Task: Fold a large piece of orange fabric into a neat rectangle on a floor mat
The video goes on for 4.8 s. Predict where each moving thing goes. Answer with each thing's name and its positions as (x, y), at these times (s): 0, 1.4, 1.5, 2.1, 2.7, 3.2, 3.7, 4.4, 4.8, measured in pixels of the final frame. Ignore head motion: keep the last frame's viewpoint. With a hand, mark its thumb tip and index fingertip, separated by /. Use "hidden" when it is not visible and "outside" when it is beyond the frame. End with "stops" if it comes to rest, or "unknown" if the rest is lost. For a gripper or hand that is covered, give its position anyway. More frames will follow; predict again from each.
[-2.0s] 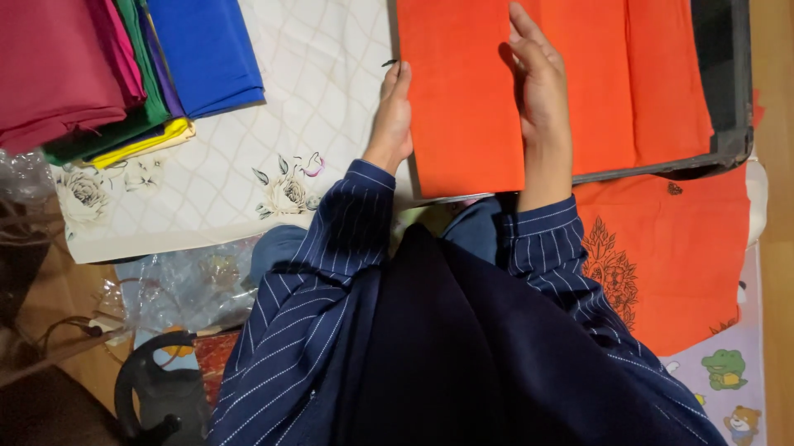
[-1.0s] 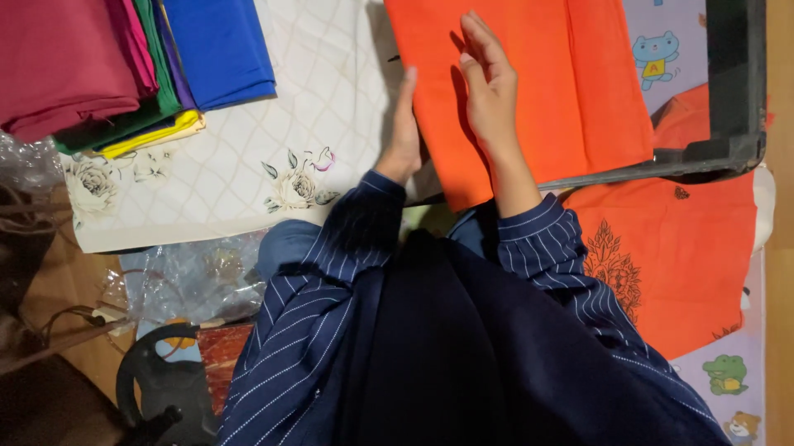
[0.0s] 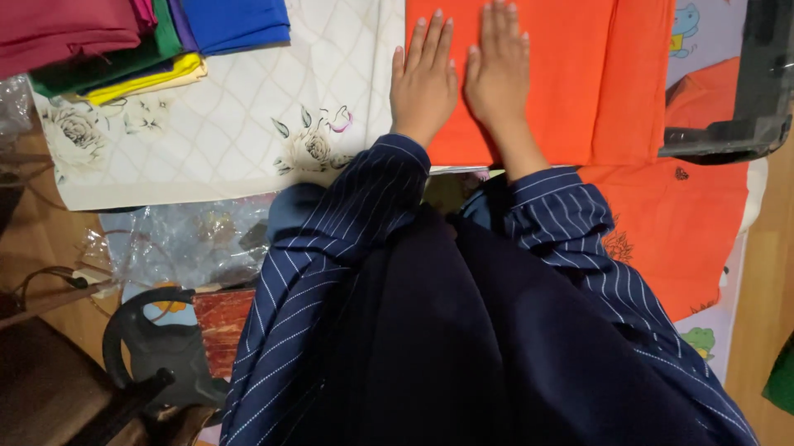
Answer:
plain orange fabric: (536, 72) (551, 88) (551, 88) (546, 86) (544, 84) (546, 84) (548, 84) (544, 63) (541, 65)
left hand: (450, 65)/(446, 22) (449, 87)/(433, 53) (452, 77)/(437, 49) (461, 60)/(450, 23) (448, 53)/(440, 12) unknown
right hand: (474, 50)/(488, 8) (521, 66)/(539, 38) (524, 51)/(538, 24) (476, 50)/(493, 16) (499, 32)/(517, 4) unknown

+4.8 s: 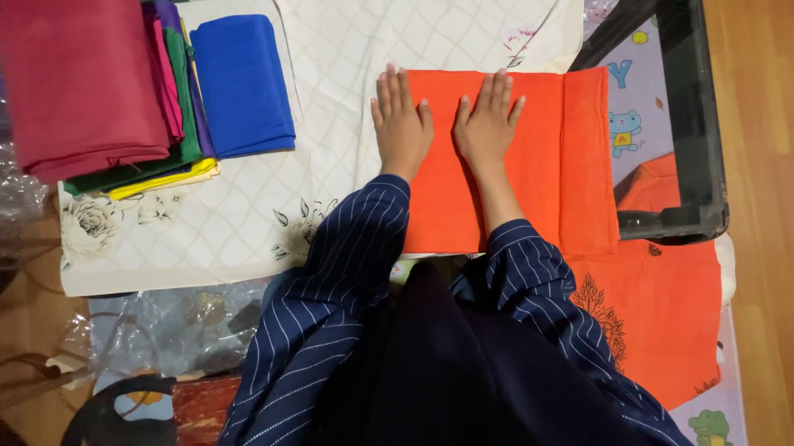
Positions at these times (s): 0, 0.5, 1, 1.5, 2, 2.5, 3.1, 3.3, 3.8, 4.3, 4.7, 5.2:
plain orange fabric: (502, 161) (509, 166) (512, 140) (500, 141) (496, 141) (499, 150) (494, 148) (495, 152) (490, 151) (489, 147) (493, 147) (503, 152)
left hand: (423, 106)/(405, 70) (447, 117)/(434, 84) (435, 144)/(440, 107) (417, 140)/(409, 106) (429, 163)/(430, 129) (419, 176)/(414, 144) (426, 196)/(426, 166) (423, 201)/(415, 169) (437, 155)/(437, 128) (433, 155)/(434, 127) (435, 135)/(437, 115) (438, 116)/(443, 96)
right hand: (464, 98)/(493, 73) (455, 112)/(458, 83) (449, 116)/(453, 85) (455, 119)/(465, 87) (433, 154)/(436, 119) (457, 164)/(465, 132) (431, 191)/(437, 160) (446, 190)/(456, 158) (446, 141)/(456, 116) (446, 134)/(454, 102) (454, 114)/(466, 97) (445, 101)/(465, 66)

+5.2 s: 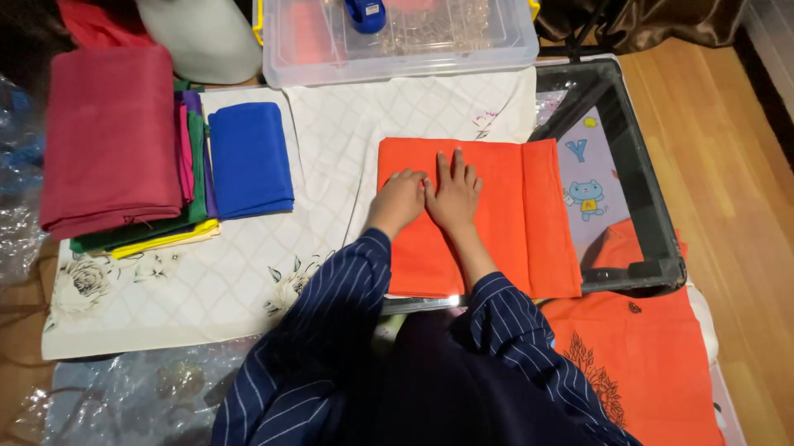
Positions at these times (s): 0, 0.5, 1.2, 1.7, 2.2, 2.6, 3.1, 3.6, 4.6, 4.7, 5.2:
plain orange fabric: (476, 217) (470, 215) (472, 215) (468, 217) (468, 221) (465, 224) (462, 225) (463, 219) (459, 214) (459, 220) (459, 221)
left hand: (421, 190)/(425, 176) (413, 168)/(420, 150) (407, 164)/(385, 135) (411, 206)/(412, 178) (396, 224)/(392, 198) (411, 248)/(410, 222) (391, 228)/(371, 213) (398, 214)/(392, 196) (431, 208)/(436, 207) (430, 209)/(437, 209) (422, 229)/(427, 223)
right hand: (426, 179)/(440, 154) (421, 180)/(435, 154) (433, 156)/(448, 133) (416, 190)/(418, 168) (449, 199)/(458, 173) (429, 237)/(433, 211) (433, 230)/(441, 204) (468, 217)/(479, 194) (465, 227)/(468, 192) (454, 228)/(457, 194) (425, 233)/(433, 201)

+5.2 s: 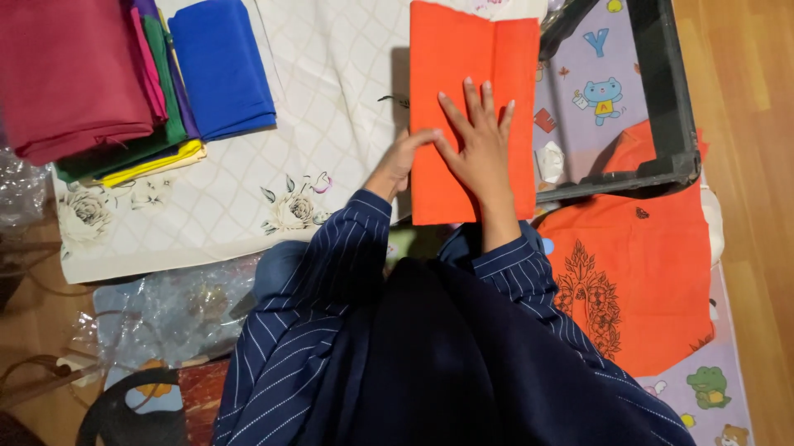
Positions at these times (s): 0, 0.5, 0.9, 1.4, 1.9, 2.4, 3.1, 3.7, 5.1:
plain orange fabric: (473, 118) (417, 107) (463, 130) (465, 132) (466, 142) (465, 150) (470, 144) (468, 127) (471, 131)
left hand: (430, 130)/(436, 121) (373, 130)/(371, 119) (423, 136)/(416, 120) (426, 156)/(427, 116) (435, 154)/(429, 122) (439, 123)/(440, 91) (446, 162)/(444, 132) (437, 162)/(415, 128) (474, 182)/(436, 142)
right hand: (432, 135)/(441, 95) (395, 154)/(385, 120) (433, 141)/(438, 113) (432, 137)/(427, 104) (458, 111)/(469, 80) (447, 121)/(451, 90) (443, 143)/(441, 116) (466, 110)/(472, 79) (444, 70)/(447, 63)

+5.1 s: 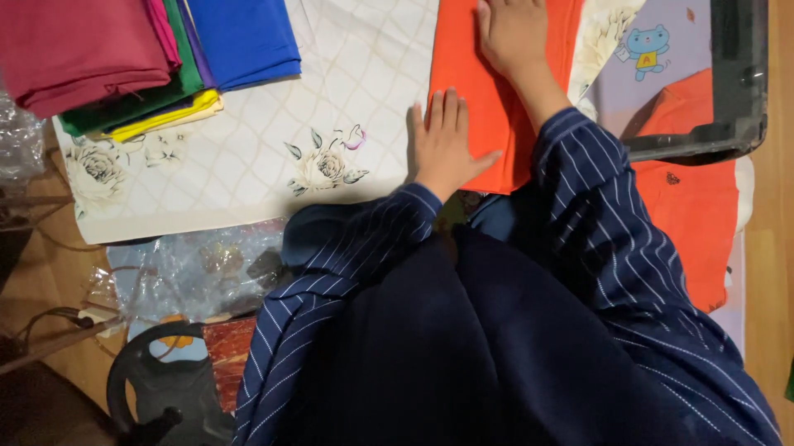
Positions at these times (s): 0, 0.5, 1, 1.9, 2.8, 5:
plain orange fabric: (499, 89) (501, 90) (501, 89) (497, 91) (475, 89) (470, 102)
left hand: (496, 148)/(457, 100) (481, 131)/(460, 85) (492, 137)/(454, 92) (497, 135)/(456, 83) (470, 114)/(456, 86) (504, 178)/(488, 122)
right hand: (473, 12)/(477, 3) (441, 28)/outside (465, 49)/(466, 5) (513, 42)/outside (506, 99)/(517, 70) unknown

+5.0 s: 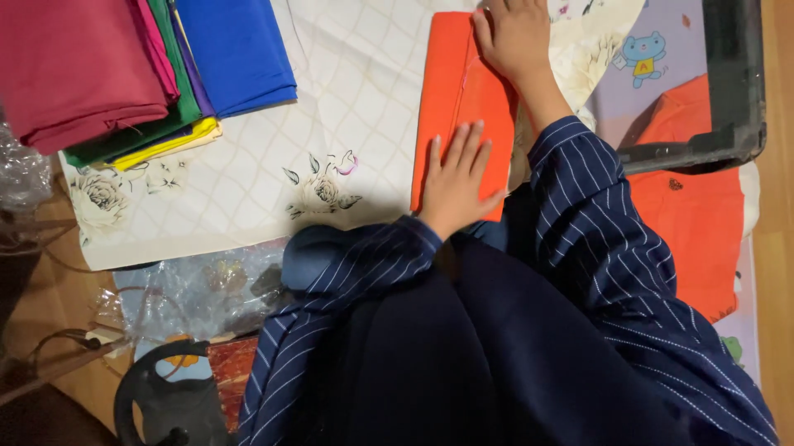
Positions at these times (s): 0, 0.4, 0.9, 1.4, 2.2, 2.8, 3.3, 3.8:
plain orange fabric: (468, 115) (469, 80) (523, 103) (434, 86) (432, 94) stops
left hand: (503, 189)/(485, 135) (480, 192)/(478, 134) (473, 177)/(473, 142) (391, 149)/(395, 109) (390, 98)/(376, 64) (438, 86)/(434, 50) (440, 89)/(428, 50) (441, 90)/(427, 51)

